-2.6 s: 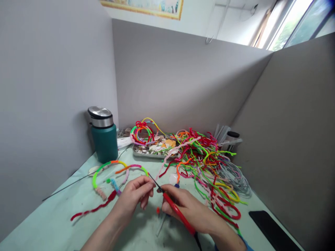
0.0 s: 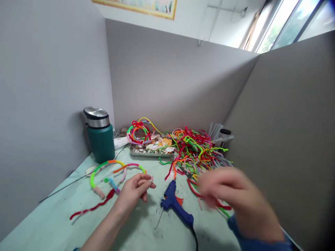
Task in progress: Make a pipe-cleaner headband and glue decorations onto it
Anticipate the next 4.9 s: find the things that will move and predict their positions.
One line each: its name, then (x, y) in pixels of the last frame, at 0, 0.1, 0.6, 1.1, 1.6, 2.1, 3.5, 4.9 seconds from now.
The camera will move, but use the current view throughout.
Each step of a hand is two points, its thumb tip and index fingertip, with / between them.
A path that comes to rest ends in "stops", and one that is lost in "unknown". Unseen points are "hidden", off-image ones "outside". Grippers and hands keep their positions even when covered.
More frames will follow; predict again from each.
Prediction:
left hand: (154, 179)/(151, 179) (154, 179)/(150, 179) (155, 182)/(154, 183) (156, 180)/(154, 184) (153, 177)/(152, 181) (147, 172)/(147, 174) (154, 182)/(158, 184) (156, 181)/(155, 186)
right hand: (191, 208)/(185, 205) (173, 190)/(170, 188) (159, 173)/(158, 178) (159, 170)/(159, 174) (159, 171)/(160, 176) (156, 175)/(154, 178) (158, 177)/(157, 181) (158, 177)/(155, 180)

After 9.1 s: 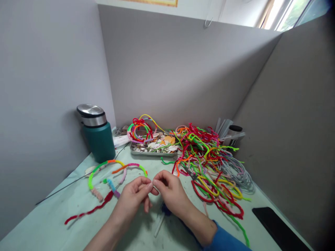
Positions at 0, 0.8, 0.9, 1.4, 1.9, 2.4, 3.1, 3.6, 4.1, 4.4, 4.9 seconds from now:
small pale pink pipe-cleaner piece: (152, 183) (152, 182) (153, 182) (152, 180) (152, 185) (149, 183) (150, 181) (151, 182) (150, 182) (138, 176) (143, 178)
left hand: (153, 182)/(153, 187) (151, 184)/(152, 187) (151, 184)/(151, 188) (152, 182)/(151, 189) (151, 185)/(153, 190) (151, 183)/(152, 189) (150, 179)/(150, 182) (152, 181)/(150, 186) (152, 181)/(150, 183) (140, 174)/(137, 180) (144, 176)/(141, 181)
right hand: (155, 181)/(154, 185) (158, 182)/(157, 184) (158, 181)/(157, 184) (157, 178)/(153, 176) (155, 184)/(156, 187) (151, 183)/(151, 187) (151, 179)/(150, 184) (154, 181)/(153, 188) (153, 181)/(152, 189) (159, 182)/(161, 185) (182, 221)/(179, 206)

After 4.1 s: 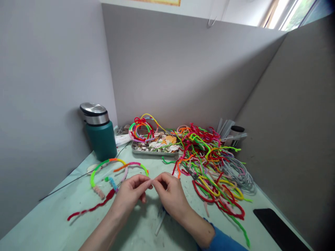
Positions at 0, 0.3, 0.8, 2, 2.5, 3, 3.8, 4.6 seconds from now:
blue hot glue gun: (166, 210) (166, 210) (175, 206) hidden (213, 209) (173, 200) stops
small pale pink pipe-cleaner piece: (151, 181) (140, 175) (144, 177) (187, 172) (162, 178) (147, 181) stops
orange pipe cleaner: (178, 167) (178, 167) (178, 167) (183, 183) (180, 178) stops
left hand: (153, 180)/(152, 182) (142, 173)/(139, 179) (146, 174)/(142, 180) (187, 168)/(181, 171) (165, 176)/(161, 179) (149, 181)/(148, 184) stops
right hand: (154, 180)/(154, 188) (160, 181)/(162, 184) (183, 221)/(180, 205) unknown

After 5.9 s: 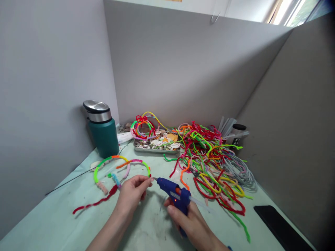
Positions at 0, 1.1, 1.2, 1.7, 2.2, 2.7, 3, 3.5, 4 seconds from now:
right hand: (169, 207)/(166, 207) (170, 207)/(167, 211) (170, 206)/(168, 212) (170, 207)/(170, 217) (170, 209)/(167, 213) (169, 209)/(165, 211) (170, 209)/(168, 213) (170, 209)/(165, 213) (170, 209)/(165, 205)

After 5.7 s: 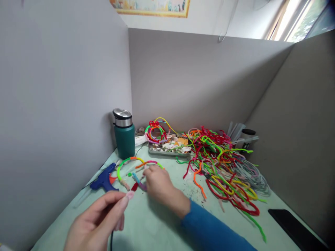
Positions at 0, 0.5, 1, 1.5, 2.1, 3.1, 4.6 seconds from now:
small pale pink pipe-cleaner piece: (130, 195) (161, 168) (168, 165) (172, 168) (172, 168) (166, 168) (165, 167)
multicolored pipe-cleaner headband with blue and orange ends: (160, 167) (164, 163) (172, 170) (175, 171) (175, 171) (169, 168) (168, 168)
left hand: (130, 196)/(130, 195) (161, 170)/(158, 171) (166, 169)/(169, 166) (168, 172)/(171, 168) (169, 174)/(173, 167) (166, 170)/(166, 168) (165, 169)/(164, 167)
right hand: (146, 182)/(144, 180) (170, 167)/(167, 166) (176, 173)/(171, 162) (175, 174)/(170, 163) (176, 174)/(171, 163) (174, 169)/(175, 170) (174, 169)/(174, 169)

